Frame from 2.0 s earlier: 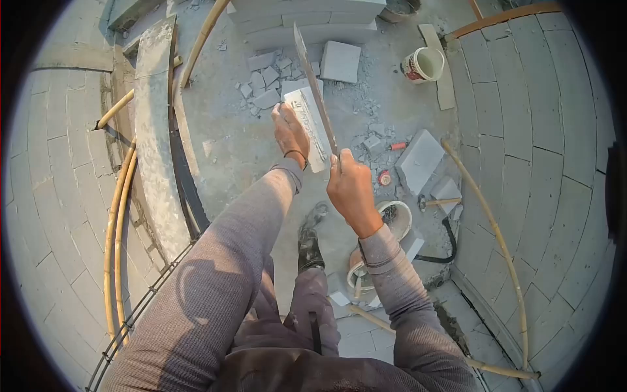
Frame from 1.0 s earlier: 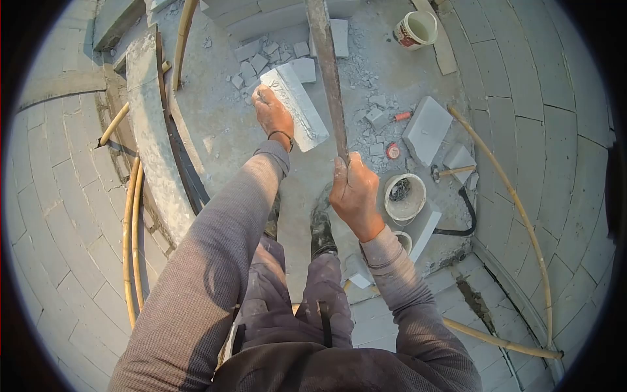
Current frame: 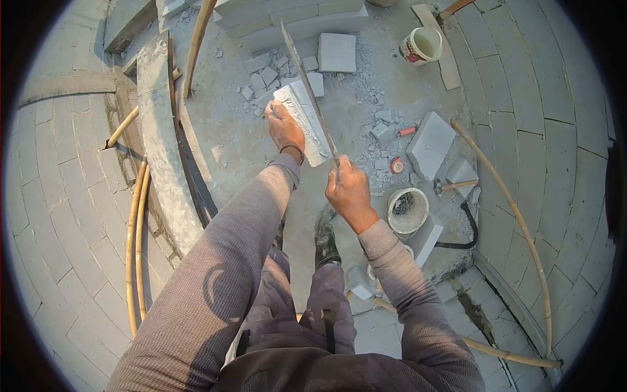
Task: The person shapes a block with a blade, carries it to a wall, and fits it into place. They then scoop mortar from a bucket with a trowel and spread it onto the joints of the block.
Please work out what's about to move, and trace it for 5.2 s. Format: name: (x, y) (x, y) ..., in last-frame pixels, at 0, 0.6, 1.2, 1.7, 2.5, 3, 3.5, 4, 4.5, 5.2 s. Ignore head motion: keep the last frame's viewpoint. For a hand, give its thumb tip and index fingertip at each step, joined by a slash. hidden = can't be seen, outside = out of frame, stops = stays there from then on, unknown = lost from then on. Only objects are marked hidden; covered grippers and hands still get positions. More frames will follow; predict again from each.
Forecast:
long steel machete: (312, 101) (315, 127) (340, 118) (362, 88) (322, 123) (373, 95) (338, 116) (334, 114) (364, 96) (357, 125)
left hand: (275, 101)/(273, 103) (275, 101)/(272, 101) (273, 101)/(282, 107) (270, 102)/(280, 107) (270, 100)/(279, 110) (275, 99)/(287, 108) (270, 100)/(279, 110) (271, 101)/(284, 110) (274, 100)/(284, 110) (279, 96)/(290, 115)
right hand: (334, 165)/(338, 167) (334, 178)/(340, 179) (351, 157)/(354, 168) (369, 140)/(367, 154) (348, 160)/(351, 167) (364, 150)/(364, 159) (355, 157)/(356, 165) (352, 154)/(356, 163) (355, 148)/(356, 156) (354, 178)/(357, 182)

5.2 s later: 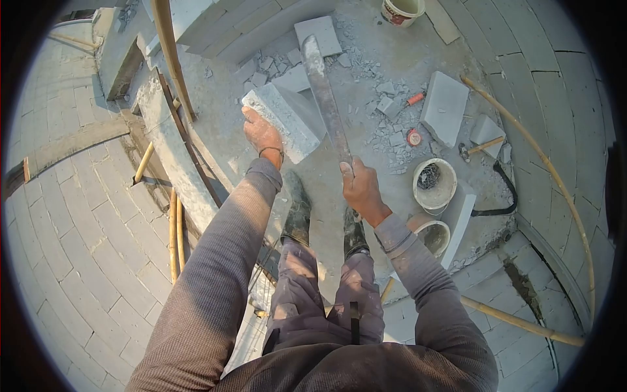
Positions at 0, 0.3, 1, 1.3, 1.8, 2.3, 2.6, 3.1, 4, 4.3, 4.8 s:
long steel machete: (330, 111) (347, 104) (297, 127) (298, 129) (304, 120) (308, 94) (291, 115) (294, 92) (285, 118) (298, 85) (281, 118)
left hand: (244, 107)/(265, 120) (241, 109)/(266, 115) (242, 105)/(265, 109) (248, 103)/(267, 113) (253, 98)/(271, 107) (252, 101)/(269, 110) (247, 103)/(264, 111) (247, 106)/(264, 113) stops
right hand: (340, 167)/(347, 171) (342, 168)/(348, 171) (333, 180)/(336, 169) (329, 181)/(335, 171) (334, 178)/(340, 169) (330, 166)/(337, 159) (323, 175)/(328, 166) (313, 168)/(320, 158) (318, 169)/(323, 162) (308, 167)/(317, 157) (315, 166)/(321, 157)

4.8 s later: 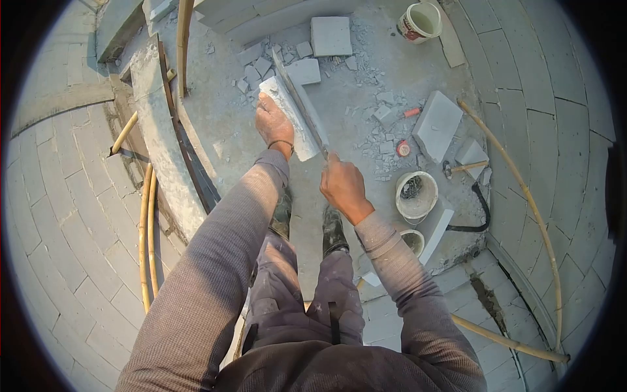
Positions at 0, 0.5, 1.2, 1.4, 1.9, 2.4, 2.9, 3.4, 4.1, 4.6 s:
long steel machete: (302, 110) (298, 108) (297, 107) (308, 76) (304, 112) (308, 122) (308, 116) (399, 99) (322, 114) (340, 89)
right hand: (327, 164)/(335, 157) (323, 171)/(329, 163) (321, 164)/(330, 155) (321, 158)/(330, 151) (326, 173)/(335, 162) (329, 186)/(337, 173) (327, 184)/(335, 175) (380, 147)/(379, 152) (345, 162)/(353, 163) (346, 149)/(355, 151)

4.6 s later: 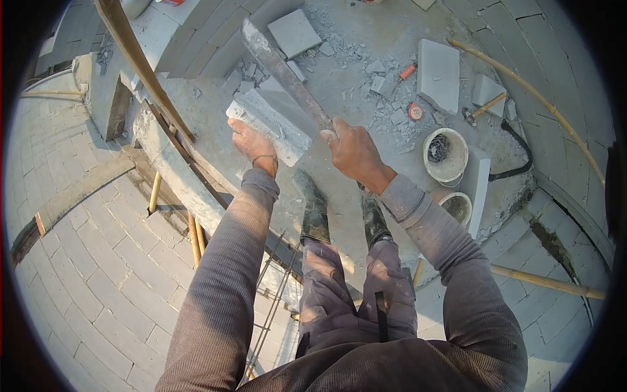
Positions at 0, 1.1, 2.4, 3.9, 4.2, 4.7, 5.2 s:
long steel machete: (292, 85) (296, 123) (305, 82) (304, 121) (294, 113) (296, 98) (293, 113)
right hand: (323, 140)/(337, 138) (334, 166)/(344, 162) (331, 152)/(339, 147) (344, 180)/(349, 172) (331, 168)/(340, 164) (327, 153)/(335, 149) (331, 161)/(340, 155)

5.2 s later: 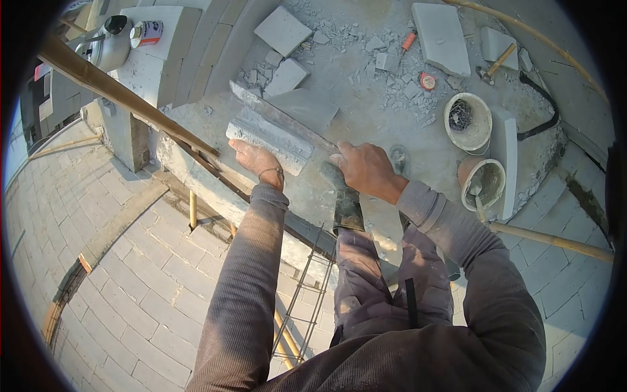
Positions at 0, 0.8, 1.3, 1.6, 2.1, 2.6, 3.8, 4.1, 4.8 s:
long steel machete: (288, 122) (300, 137) (298, 115) (289, 130) (273, 128) (286, 131) (284, 130) (246, 120) (239, 131)
left hand: (229, 142)/(253, 150) (230, 139)/(256, 145) (230, 140)/(255, 149) (229, 140)/(252, 151) (229, 140)/(254, 145) (229, 142)/(253, 138) (230, 138)/(250, 134) (232, 136)/(250, 123) (230, 141)/(245, 128)
right hand: (336, 162)/(345, 154) (343, 172)/(352, 165) (340, 167)/(350, 161) (342, 164)/(349, 155) (324, 159)/(330, 151) (329, 177)/(340, 167) (327, 167)/(336, 162) (303, 184)/(307, 168) (295, 181)/(297, 168)

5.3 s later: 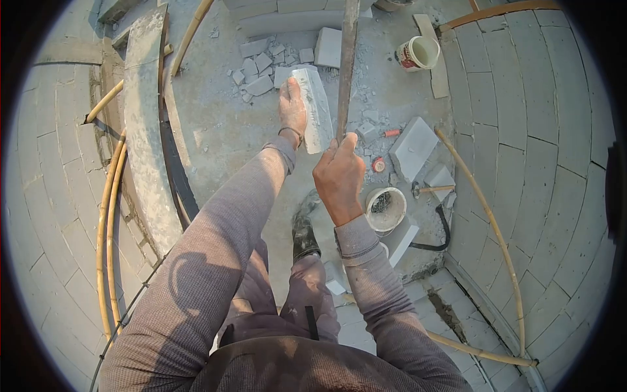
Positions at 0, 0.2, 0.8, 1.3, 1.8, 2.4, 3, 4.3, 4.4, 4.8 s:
long steel machete: (347, 67) (321, 94) (322, 105) (324, 110) (361, 101) (318, 122) (349, 95) (311, 103) (313, 96) (327, 78)
right hand: (333, 146)/(340, 144) (325, 160)/(336, 151) (330, 168)/(337, 161) (331, 177)/(338, 168) (337, 179)/(349, 172) (324, 187)/(332, 177) (328, 175)/(337, 166) (322, 167)/(330, 158) (325, 162)/(333, 153) (331, 152)/(336, 143)

